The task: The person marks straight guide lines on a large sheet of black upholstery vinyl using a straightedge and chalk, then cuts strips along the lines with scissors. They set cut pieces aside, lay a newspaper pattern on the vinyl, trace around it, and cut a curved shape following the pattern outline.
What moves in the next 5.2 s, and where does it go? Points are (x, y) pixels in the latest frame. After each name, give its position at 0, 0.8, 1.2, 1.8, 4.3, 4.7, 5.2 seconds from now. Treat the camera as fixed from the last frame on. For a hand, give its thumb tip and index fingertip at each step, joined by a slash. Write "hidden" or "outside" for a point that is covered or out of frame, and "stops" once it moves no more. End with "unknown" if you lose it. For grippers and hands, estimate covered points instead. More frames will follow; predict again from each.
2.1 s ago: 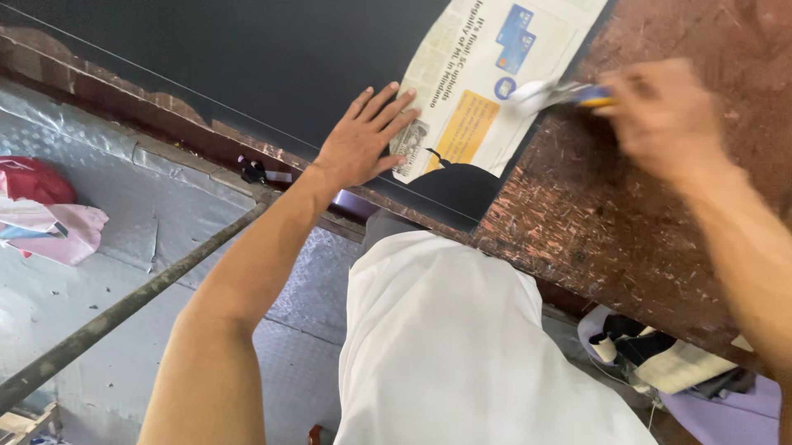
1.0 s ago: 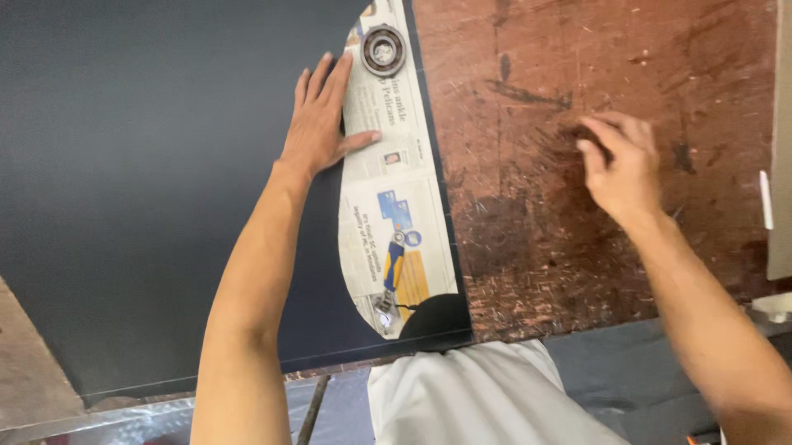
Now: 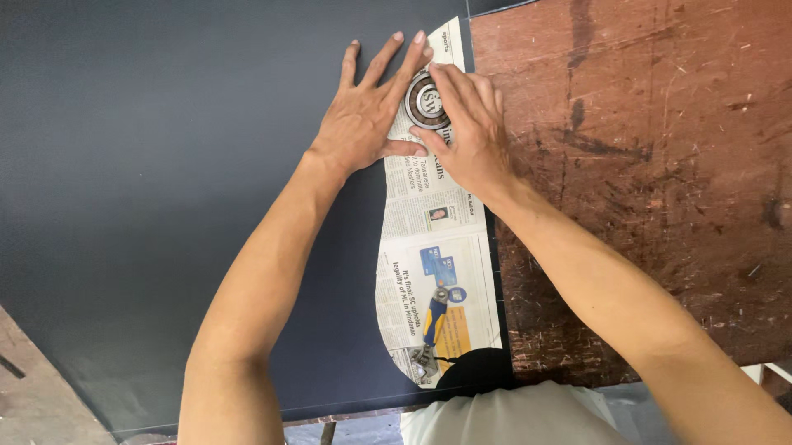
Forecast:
round metal disc weight: hidden hidden hidden (636, 150) (433, 217) stops
black scissors with red-trimmed handle: hidden hidden hidden hidden hidden (594, 293) (575, 300)
left hand: (413, 161)/(424, 52) (422, 156)/(381, 61) (435, 313)/(420, 289) (497, 341)/(479, 320) (469, 374)/(449, 376) (500, 363)/(490, 376) (502, 361)/(493, 377)
right hand: (416, 135)/(437, 67) outside unknown

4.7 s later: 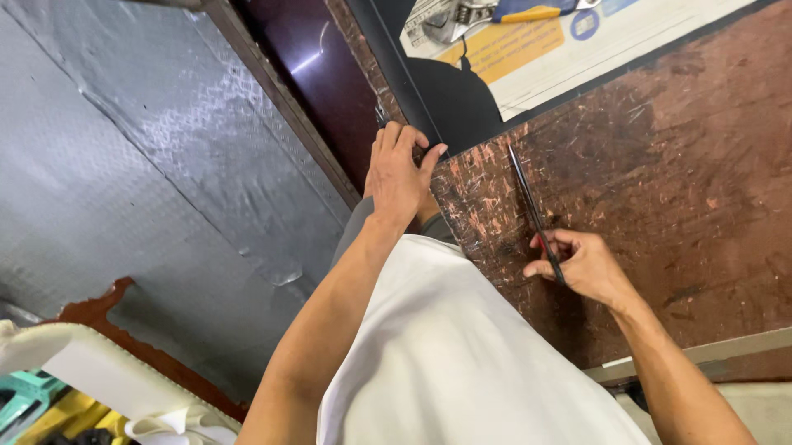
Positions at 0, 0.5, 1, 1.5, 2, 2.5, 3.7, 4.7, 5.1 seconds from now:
black scissors with red-trimmed handle: (536, 216) (529, 201) (524, 199) (523, 198) (527, 196) (528, 185) (542, 160) (552, 129) (544, 116)
right hand: (528, 272)/(535, 251) (516, 257)/(530, 236) (510, 254)/(529, 236) (506, 252)/(526, 236) (507, 243)/(523, 229) (514, 234)/(529, 220) (542, 214)/(556, 197) (566, 178)/(583, 156) (561, 166)/(585, 144)

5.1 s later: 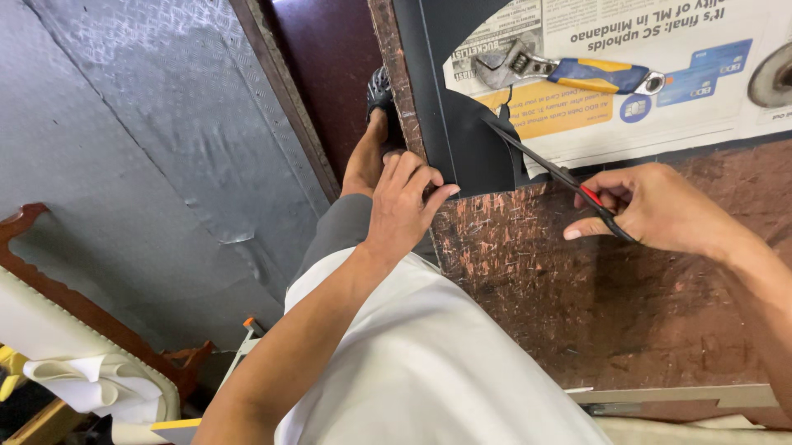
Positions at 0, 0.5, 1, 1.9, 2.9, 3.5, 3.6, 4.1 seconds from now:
black scissors with red-trimmed handle: (559, 177) (556, 161) (547, 140) (521, 114) (427, 220) (372, 186) (372, 187) (377, 178)
left hand: (455, 191)/(435, 183) (454, 191)/(436, 183) (455, 190)/(436, 184) (456, 189)/(437, 183) (413, 51)/(440, 47) (399, 72)/(443, 71) (400, 73)/(445, 69) (402, 73)/(405, 64)
right hand: (565, 234)/(590, 214) (564, 222)/(591, 195) (564, 205)/(586, 170) (551, 176)/(564, 126) (397, 262)/(408, 250) (326, 217)/(343, 208) (325, 215)/(344, 206) (324, 207)/(350, 205)

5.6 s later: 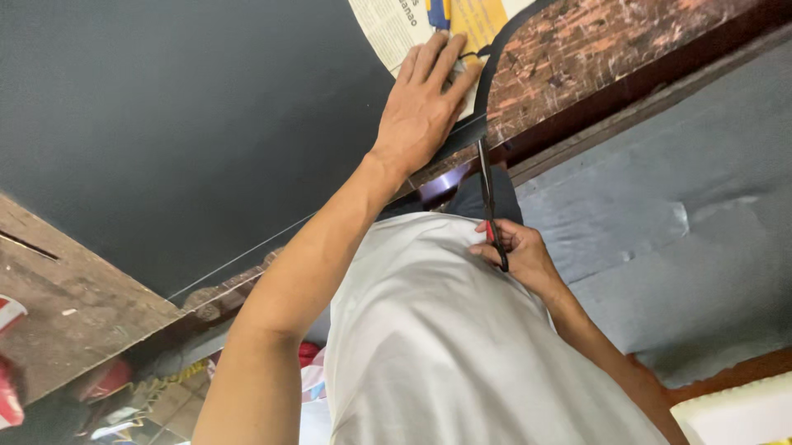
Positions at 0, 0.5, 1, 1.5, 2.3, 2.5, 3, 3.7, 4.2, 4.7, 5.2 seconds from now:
black scissors with red-trimmed handle: (489, 204) (480, 208) (478, 207) (478, 208) (482, 205) (486, 199) (490, 198) (486, 194) (487, 193) (487, 188) (486, 176)
left hand: (459, 100)/(474, 65) (456, 114)/(473, 64) (459, 117)/(477, 60) (458, 115)/(480, 62) (463, 116)/(488, 52) (465, 115)/(490, 52) (467, 114)/(494, 50) (466, 117)/(493, 51) (470, 117)/(496, 49) stops
right hand: (472, 252)/(477, 236) (459, 250)/(464, 234) (455, 247)/(462, 233) (455, 247)/(461, 234) (454, 245)/(463, 231) (458, 240)/(469, 225) (460, 237)/(473, 226) (454, 235)/(470, 224) (453, 231)/(468, 220) (452, 225)/(467, 215) (448, 214)/(464, 208)

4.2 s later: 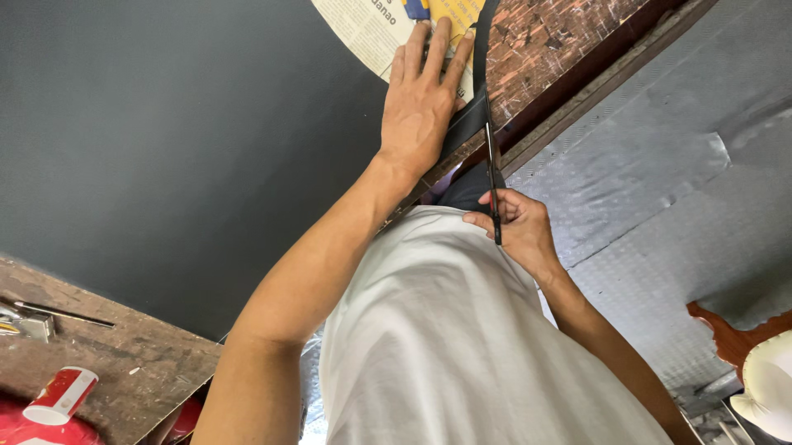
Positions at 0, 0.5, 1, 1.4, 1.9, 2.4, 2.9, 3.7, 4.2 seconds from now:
black scissors with red-trimmed handle: (493, 173) (491, 167) (487, 156) (483, 147) (483, 144) (489, 142) (562, 134) (592, 91) (576, 94)
left hand: (457, 102)/(467, 29) (460, 101)/(472, 28) (462, 99)/(472, 27) (463, 99)/(474, 26) (462, 100)/(472, 28) (461, 103)/(472, 30) (449, 101)/(429, 37) (450, 119)/(430, 105) (464, 129)/(445, 139)
right hand: (466, 218)/(479, 204) (464, 212)/(477, 199) (458, 202)/(472, 193) (450, 192)/(466, 184) (449, 188)/(465, 181) (452, 189)/(468, 182) (518, 180)/(532, 173) (621, 140)/(622, 116) (629, 134)/(618, 109)

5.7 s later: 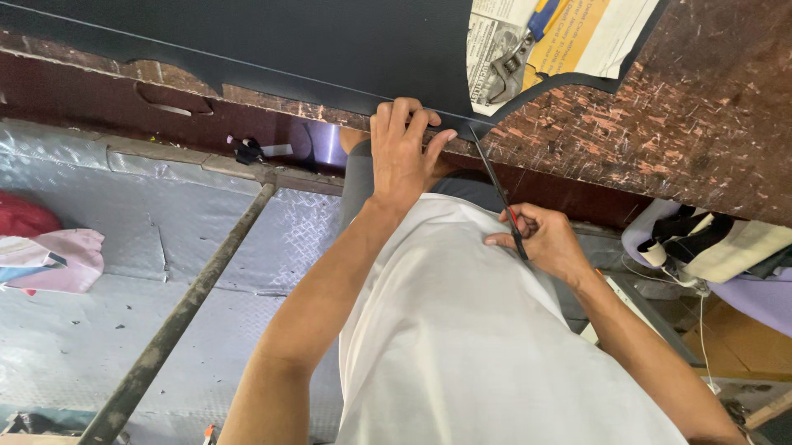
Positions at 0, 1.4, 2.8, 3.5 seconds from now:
black scissors with red-trimmed handle: (497, 188) (481, 177) (465, 149) (453, 135)
left hand: (453, 135)/(437, 122) (451, 135)/(434, 121) (439, 131)/(436, 123) (423, 126)/(430, 90)
right hand: (489, 243)/(503, 227) (462, 226)/(476, 212) (437, 202)/(455, 191) (419, 185)/(437, 178)

